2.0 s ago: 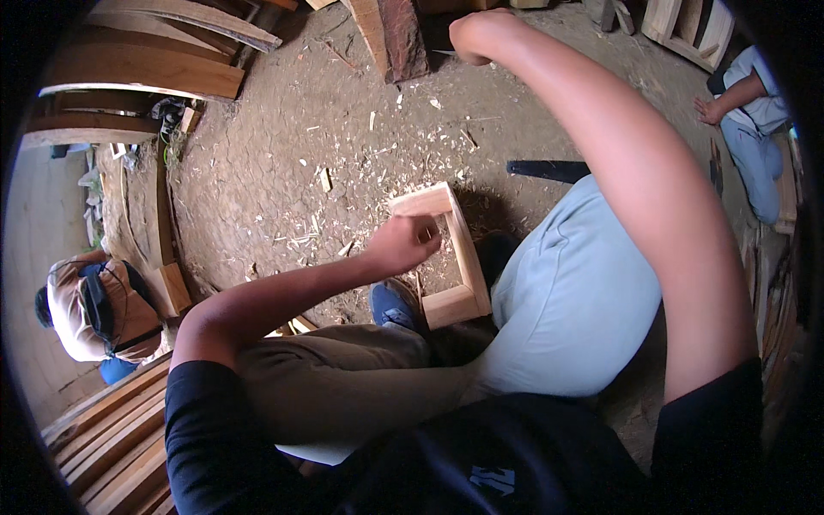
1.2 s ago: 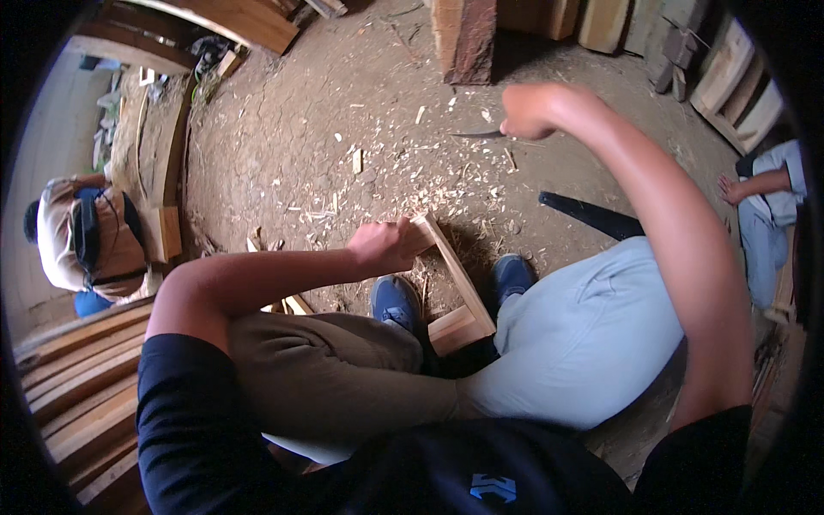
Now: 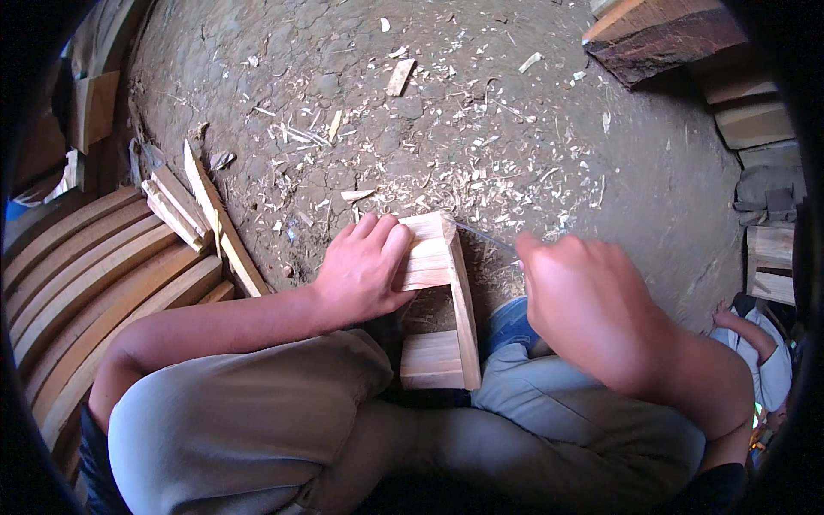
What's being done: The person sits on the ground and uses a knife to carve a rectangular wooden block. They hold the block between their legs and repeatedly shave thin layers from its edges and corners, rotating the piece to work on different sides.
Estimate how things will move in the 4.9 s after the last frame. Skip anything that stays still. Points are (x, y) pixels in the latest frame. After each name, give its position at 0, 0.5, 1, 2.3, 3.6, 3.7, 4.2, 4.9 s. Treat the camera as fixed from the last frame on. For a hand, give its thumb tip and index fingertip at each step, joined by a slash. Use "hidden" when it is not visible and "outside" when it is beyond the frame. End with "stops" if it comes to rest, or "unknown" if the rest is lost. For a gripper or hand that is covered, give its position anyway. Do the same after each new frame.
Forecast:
curved carving knife: (505, 245) (495, 243) (503, 245) (493, 247) (508, 240) (512, 223) (500, 238) (485, 236)
left hand: (405, 288)/(407, 236) (404, 288)/(404, 239) (405, 288)/(403, 237) (394, 292)/(391, 240) (398, 291)/(396, 241) (395, 294)/(394, 241) (391, 299)/(396, 246) (393, 298)/(388, 247)
right hand: (545, 275)/(542, 268) (539, 283)/(528, 272) (540, 272)/(537, 264) (535, 289)/(538, 282) (545, 261)/(553, 262) (547, 243)/(558, 246) (540, 271)/(537, 252) (529, 276)/(515, 252)

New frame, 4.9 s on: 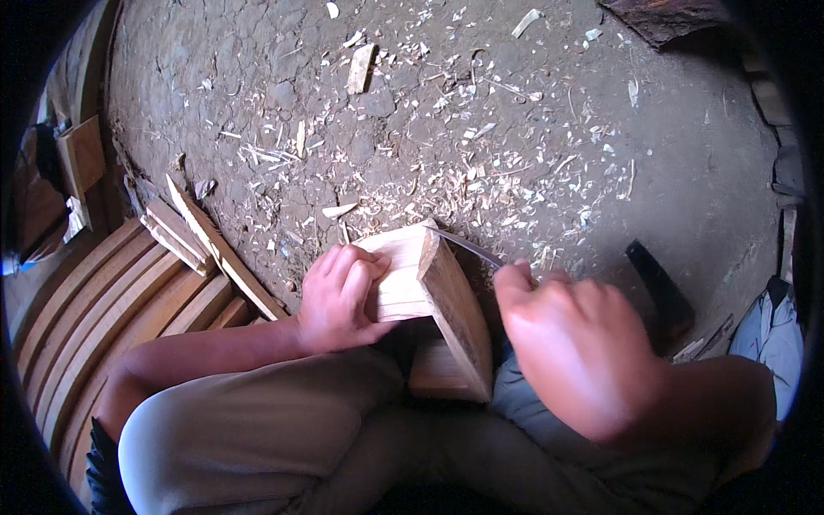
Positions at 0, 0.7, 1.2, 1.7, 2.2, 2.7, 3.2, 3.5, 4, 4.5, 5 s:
curved carving knife: (487, 256) (510, 259) (499, 265) (489, 248) (503, 250) (488, 246) (493, 246) (495, 241) (484, 236) (479, 241) (485, 234)
right hand: (538, 307)/(524, 275) (548, 286)/(559, 285) (549, 313)/(553, 297) (534, 302)/(525, 284) (542, 277)/(548, 271) (538, 283)/(535, 277) (534, 268)/(534, 262) (537, 274)/(536, 272) (521, 265)/(525, 264) (517, 266)/(526, 263) (515, 250)/(524, 248)

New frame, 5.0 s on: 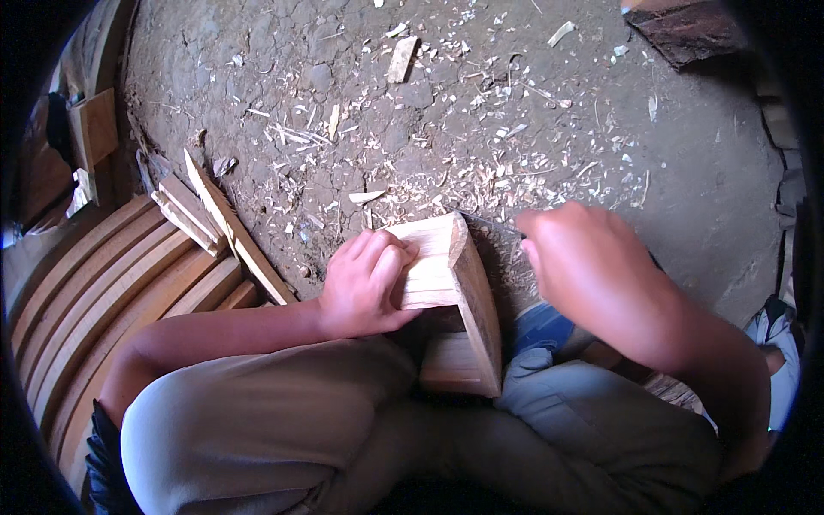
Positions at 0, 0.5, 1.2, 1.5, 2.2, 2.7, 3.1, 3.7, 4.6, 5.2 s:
small wooden stool: (470, 297) (467, 306) (467, 308) (472, 308) (480, 313) (480, 312) (483, 314) (477, 306) (492, 198) (404, 237)
curved carving knife: (510, 229) (551, 237) (519, 290) (513, 303) (591, 217) (561, 241) (562, 242) (605, 214) (663, 141) (634, 119)
left hand: (415, 303)/(413, 251) (416, 305)/(403, 252) (415, 303)/(391, 256) (414, 301)/(393, 253) (446, 261)/(461, 212) (448, 239)/(462, 215) (440, 248)/(456, 218) (405, 307)/(448, 233) (394, 165)/(361, 92) (328, 219)/(308, 193)
right hand: (539, 246)/(546, 244) (597, 257)/(599, 241) (563, 344)/(566, 322) (540, 346)/(546, 331) (628, 249)/(619, 226) (608, 266)/(592, 243) (610, 262)/(596, 238) (636, 227)/(655, 230) (690, 159)/(711, 173) (668, 141)/(686, 152)

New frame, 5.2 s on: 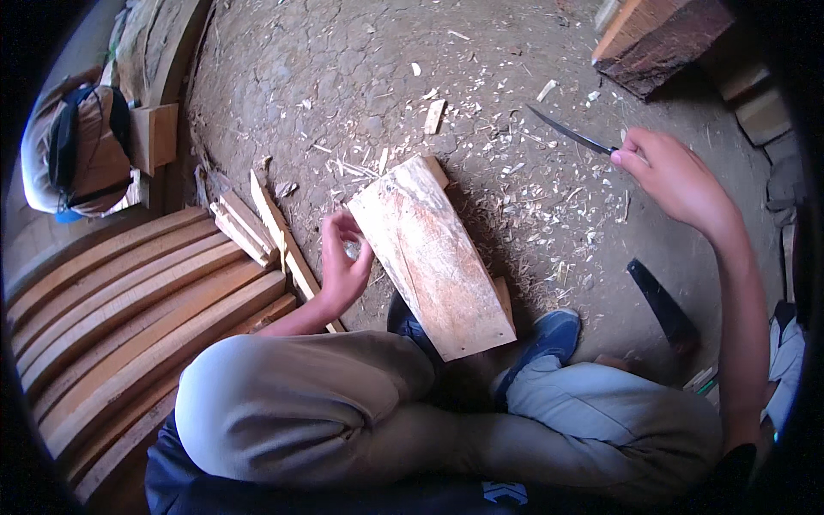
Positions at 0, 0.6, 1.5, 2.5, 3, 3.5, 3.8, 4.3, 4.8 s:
small wooden stool: (431, 257) (440, 253) (453, 200) (453, 201) (453, 201) (450, 201) (452, 201) (510, 264) (502, 301)
curved carving knife: (595, 145) (598, 140) (602, 140) (556, 139) (576, 144) (564, 139) (612, 120) (651, 107) (623, 113)
left hand: (370, 239)/(356, 218) (441, 279)/(443, 253) (449, 201)/(437, 163) (462, 231)/(426, 171) (464, 229)/(431, 168) (456, 230)/(416, 175) (472, 207)/(418, 162) (491, 209)/(511, 225) (491, 276)/(497, 262)
right hand: (620, 154)/(640, 161) (619, 154)/(631, 157) (622, 159)/(624, 160) (569, 162)/(575, 155) (595, 156)/(597, 156) (585, 148)/(590, 159) (624, 131)/(618, 159) (661, 119)/(652, 142) (635, 123)/(629, 151)

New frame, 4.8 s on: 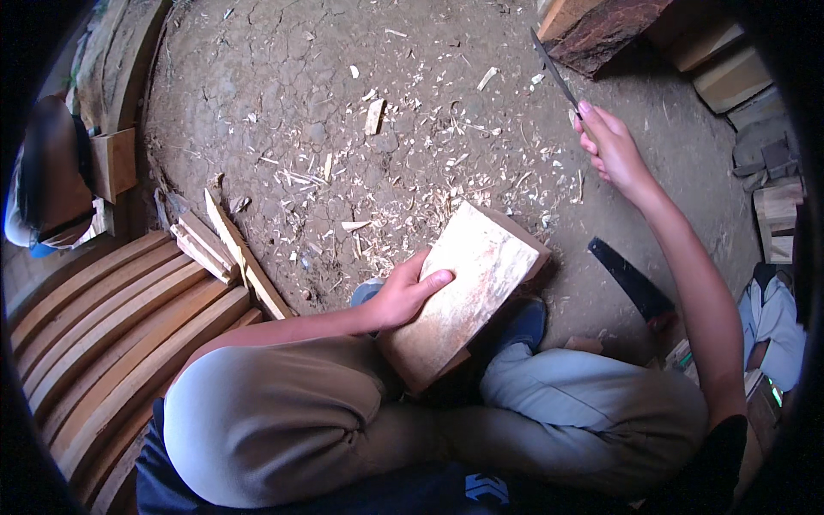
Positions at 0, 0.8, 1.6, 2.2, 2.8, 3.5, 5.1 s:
small wooden stool: (461, 294) (452, 278) (458, 281) (452, 282) (461, 291) (461, 298) (467, 296)
curved carving knife: (569, 94) (565, 109) (569, 154) (542, 197) (526, 204) (512, 225) (516, 240)
left hand: (447, 269)/(453, 255) (463, 315)/(437, 219) (456, 300)/(450, 225) (449, 309)/(445, 242) (456, 338)/(446, 265) (456, 340)/(444, 273) (466, 332)/(445, 294)
right hand: (583, 102)/(579, 131) (577, 115)/(577, 144) (575, 155)/(593, 169) (572, 204)/(586, 194) (553, 211)/(566, 204) (546, 231)/(560, 235) (557, 260)/(571, 264)

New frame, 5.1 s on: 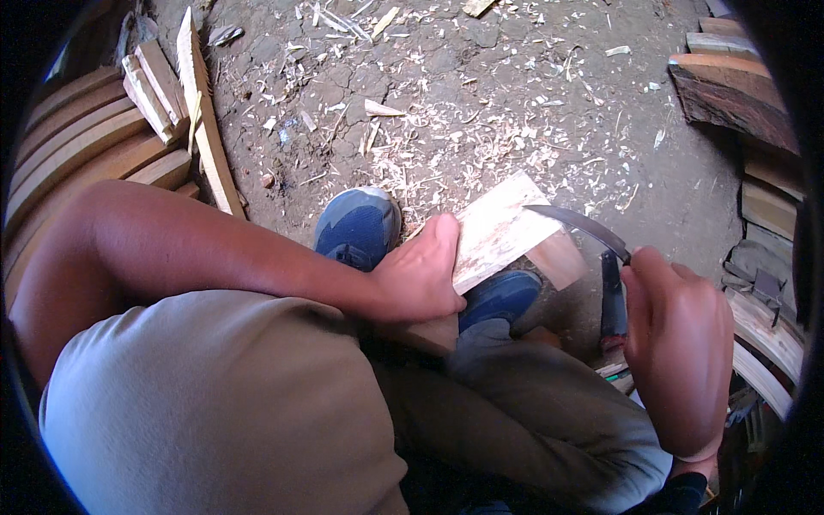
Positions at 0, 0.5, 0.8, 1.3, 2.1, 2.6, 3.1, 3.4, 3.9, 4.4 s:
small wooden stool: (471, 252) (463, 254) (464, 256) (461, 252) (454, 249) (467, 250) (470, 251) (465, 253) stops
curved carving knife: (603, 234) (591, 241) (611, 257) (610, 248) (591, 240) (622, 245) (606, 223) (585, 197) (584, 180) (574, 173)
right hand: (643, 283)/(652, 293) (637, 296)/(637, 277) (647, 308)/(652, 286) (647, 302)/(647, 283) (619, 295)/(624, 266) (651, 280)/(653, 271) (635, 251)/(640, 252) (626, 227)/(636, 230) (623, 187)/(634, 187) (617, 182)/(625, 189)

